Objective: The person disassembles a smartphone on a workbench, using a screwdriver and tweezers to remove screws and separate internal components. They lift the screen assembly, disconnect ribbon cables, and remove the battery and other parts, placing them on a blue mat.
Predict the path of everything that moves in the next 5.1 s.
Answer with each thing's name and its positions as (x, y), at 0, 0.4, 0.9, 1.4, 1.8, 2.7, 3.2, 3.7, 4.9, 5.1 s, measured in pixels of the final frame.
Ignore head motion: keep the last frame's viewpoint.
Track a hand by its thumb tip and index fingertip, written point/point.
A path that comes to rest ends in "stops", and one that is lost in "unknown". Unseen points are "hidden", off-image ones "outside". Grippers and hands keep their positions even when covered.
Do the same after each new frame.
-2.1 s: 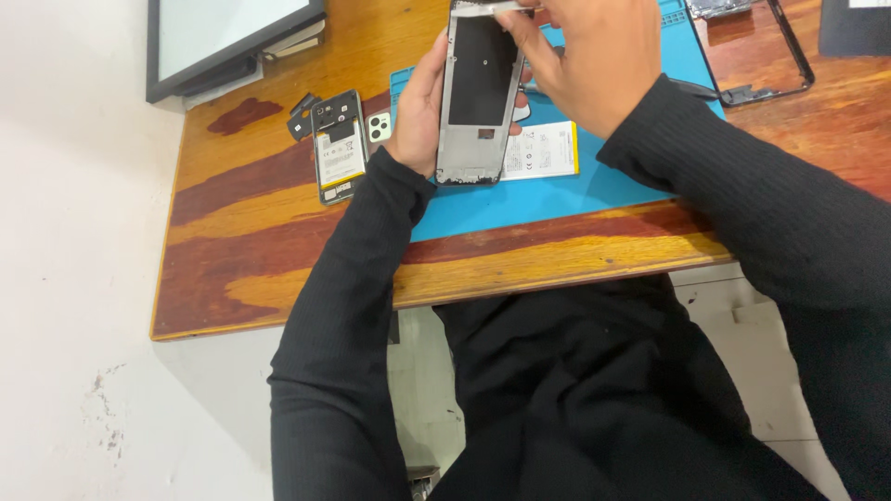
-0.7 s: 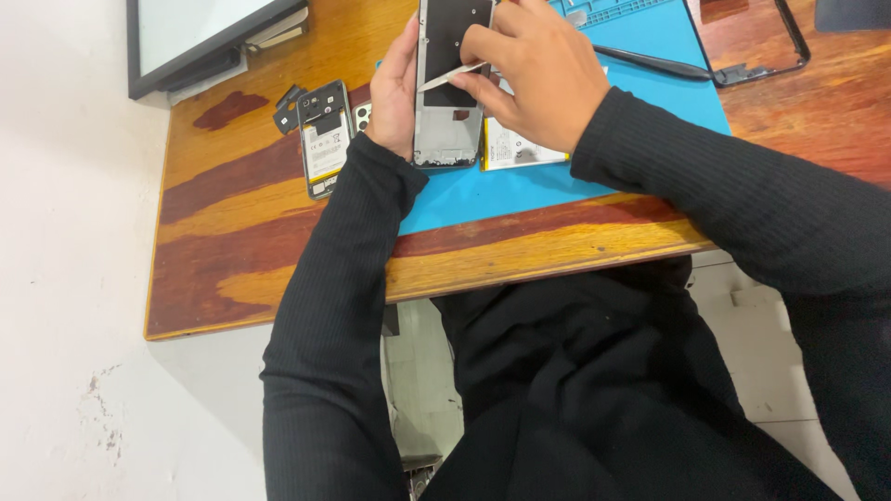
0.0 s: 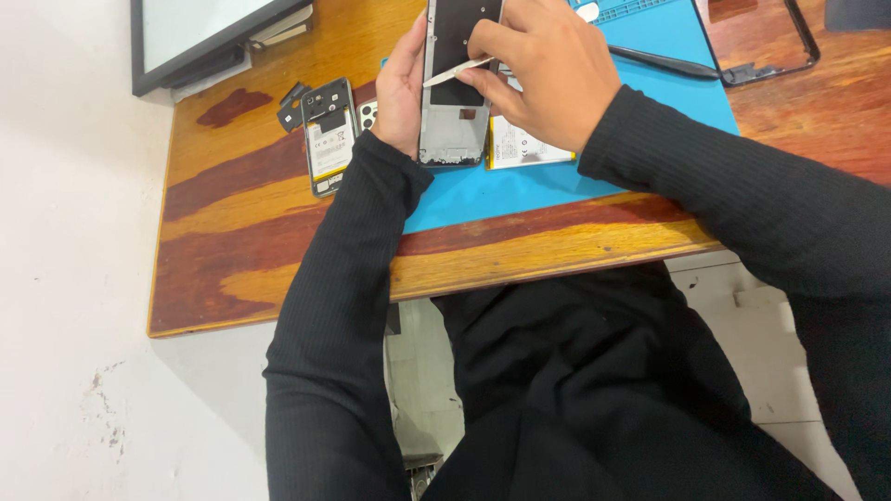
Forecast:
thin metal pry tool: (476, 63) (476, 58) (477, 58) (467, 96) (465, 99) (450, 143) (470, 135) (473, 135) (454, 147) (462, 158)
left hand: (414, 15)/outside (416, 12)/outside (416, 10)/outside (411, 12)/outside (411, 9)/outside (409, 15)/(481, 25) (410, 16)/(472, 15) (412, 17)/(469, 10) (403, 23)/(477, 30) (408, 22)/(484, 35)
right hand: (472, 76)/(491, 57) (476, 71)/(495, 55) (477, 69)/(495, 54) (459, 110)/(477, 93) (456, 114)/(473, 92) (450, 155)/(451, 127) (467, 151)/(470, 125) (472, 150)/(477, 124) (456, 159)/(464, 137) (468, 165)/(462, 141)

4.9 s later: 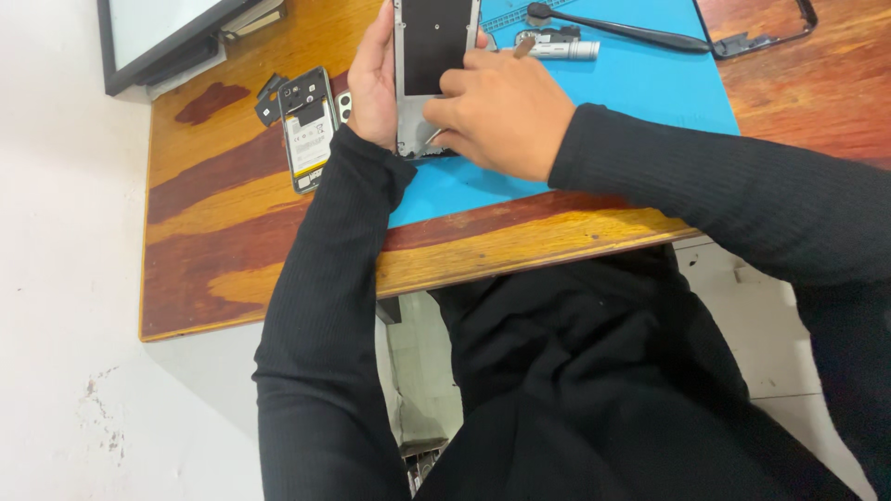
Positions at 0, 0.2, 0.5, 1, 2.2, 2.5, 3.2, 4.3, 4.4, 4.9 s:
phone chassis with circuit board: (436, 60) (437, 60) (434, 51) outside outside outside (405, 31) (463, 58) (444, 51) (391, 33)
thin metal pry tool: (440, 134) (449, 145) (458, 136) (538, 8) (540, 32) (538, 42) (523, 51) hidden hidden hidden
left hand: (379, 6)/(457, 10) (384, 4)/(465, 14) outside outside (491, 5)/outside (491, 11)/outside outside outside outside outside
right hand: (443, 146)/(449, 123) (456, 152)/(448, 127) (463, 154)/(452, 123) (537, 6)/outside (539, 39)/(552, 17) (546, 23)/(552, 16) (513, 25)/outside outside/(498, 23) (469, 3)/(494, 29) (487, 126)/(493, 72)

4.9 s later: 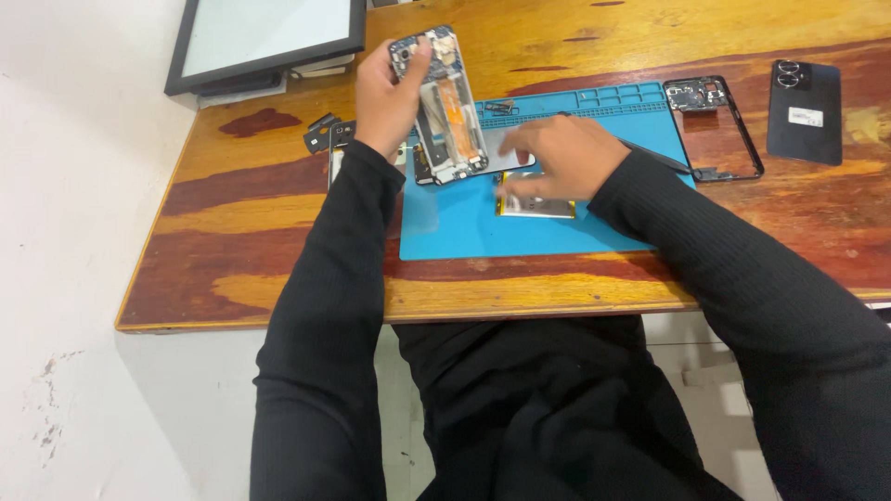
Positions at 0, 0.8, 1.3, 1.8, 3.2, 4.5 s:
phone chassis with circuit board: (440, 106) (468, 124) (473, 129) (472, 131) (491, 136) (510, 121)
left hand: (438, 23)/(442, 39) (473, 55)/(459, 74) (477, 62)/(462, 74) (478, 65)/(462, 75) (489, 83)/(480, 95) (487, 72)/(516, 78)
right hand: (498, 197)/(510, 156) (503, 155)/(484, 90) (502, 147)/(488, 91) (512, 141)/(487, 94) (493, 104)/(496, 121) (517, 72)/(501, 92)

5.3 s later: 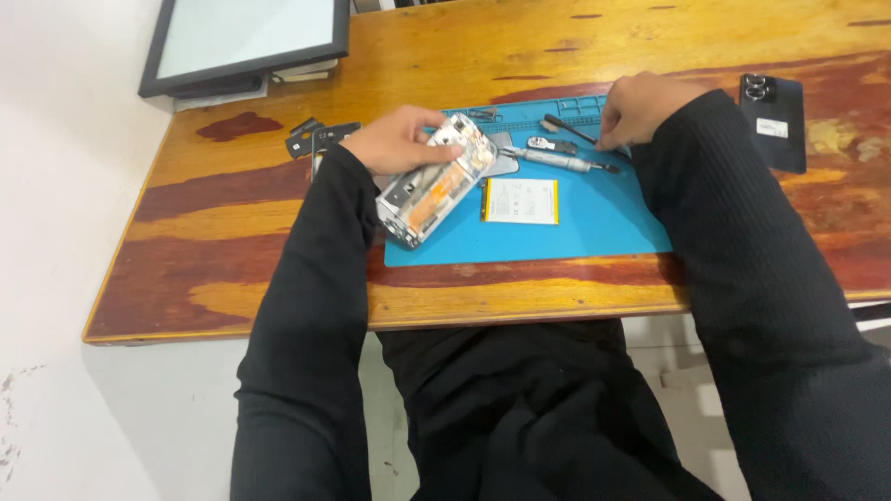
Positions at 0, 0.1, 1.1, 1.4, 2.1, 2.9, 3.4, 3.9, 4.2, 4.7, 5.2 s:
phone chassis with circuit board: (437, 181) (436, 191) (440, 206) (438, 210) (438, 209) (442, 208) stops
black cleaning brush: (596, 142) (594, 138) (524, 160) (538, 169) (529, 179) (532, 188) (529, 185) (527, 178) (537, 168) (531, 166) (525, 165)
left hand: (462, 154)/(461, 146) (472, 168)/(479, 161) (479, 191)/(480, 179) (479, 193)/(483, 183) (479, 186)/(482, 183) (494, 182)/(465, 191) (499, 179)/(470, 182) (492, 178)/(466, 186) (491, 174)/(463, 185) (486, 156)/(451, 186) (485, 158)/(456, 186)
right hand: (597, 149)/(611, 139) (597, 145)/(609, 133) (526, 165)/(548, 168) (539, 175)/(566, 173) (536, 185)/(560, 184) (527, 197)/(553, 194) (531, 194)/(562, 192) (533, 187)/(567, 186) (541, 176)/(582, 172) (533, 174)/(571, 174) (531, 172)/(569, 163)

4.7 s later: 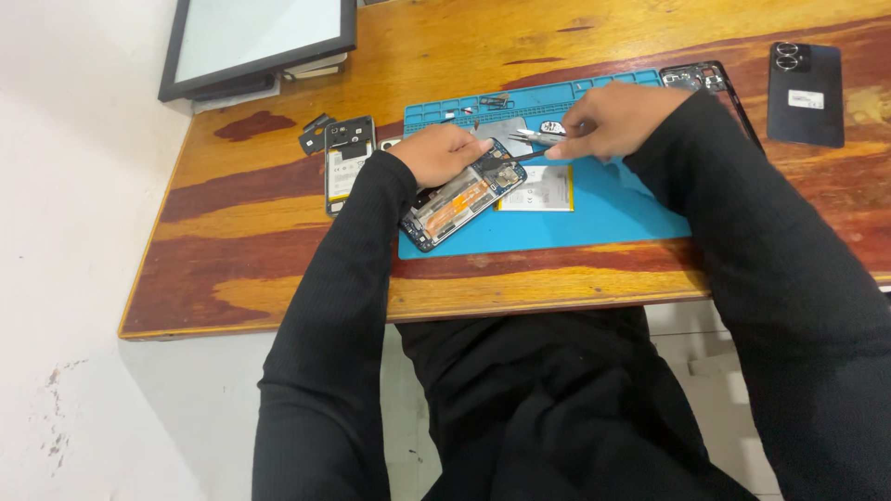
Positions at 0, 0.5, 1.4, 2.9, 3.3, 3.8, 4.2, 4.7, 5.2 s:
phone chassis with circuit board: (461, 196) (463, 196) (464, 196) (444, 177) (434, 164) (478, 236) (475, 234) (476, 229) (494, 199)
black cleaning brush: (546, 152) (540, 150) (541, 144) (526, 158) (542, 182) (584, 148) (564, 156) (570, 149) (596, 141)
loose white battery with yellow edges: (536, 188) (536, 188) (536, 188) (536, 188) (542, 180) (569, 169) (565, 171) (572, 156) (580, 144)
silver precision screwdriver: (548, 139) (548, 139) (548, 139) (548, 139) (548, 139) (570, 123) (556, 128) (580, 107) (580, 107)
left hand: (499, 143)/(465, 175) (499, 145)/(471, 175) (497, 139)/(471, 165) (471, 120)/(446, 142) (429, 103)/(436, 126) (521, 198)/(508, 200) (515, 204)/(505, 190) (491, 267)/(505, 181) (515, 226)/(523, 162)
right hand: (548, 159)/(588, 158) (546, 158)/(586, 147) (549, 153)/(591, 143) (536, 211)/(531, 151) (540, 211)/(543, 168) (604, 178)/(618, 131) (573, 208)/(561, 145) (576, 186)/(595, 136) (616, 133)/(627, 135)

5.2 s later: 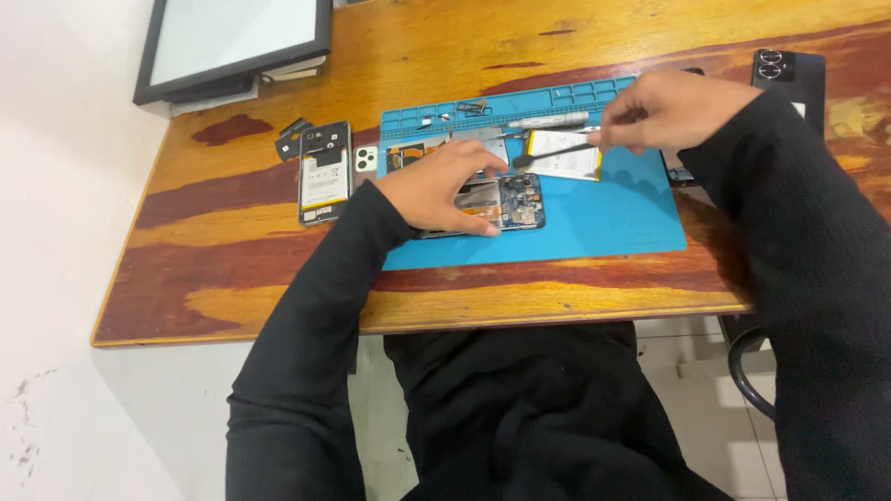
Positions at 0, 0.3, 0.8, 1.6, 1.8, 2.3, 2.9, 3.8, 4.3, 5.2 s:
black cleaning brush: (579, 147) (567, 164) (572, 159) (576, 156) (560, 165) (563, 166) (573, 162) (573, 174) (566, 159) (567, 163)
left hand: (495, 234)/(504, 169) (496, 236)/(498, 174) (496, 239)/(498, 185) (496, 239)/(499, 196) (496, 240)/(500, 196) (496, 239)/(501, 197) (495, 239)/(489, 198) stops
right hand: (598, 141)/(611, 142) (575, 165)/(596, 178) (581, 160)/(591, 167) (582, 152)/(619, 162) (571, 167)/(605, 173) (571, 166)/(611, 176) (582, 155)/(618, 168) (587, 175)/(613, 177) (573, 154)/(580, 151) (576, 161)/(607, 175)

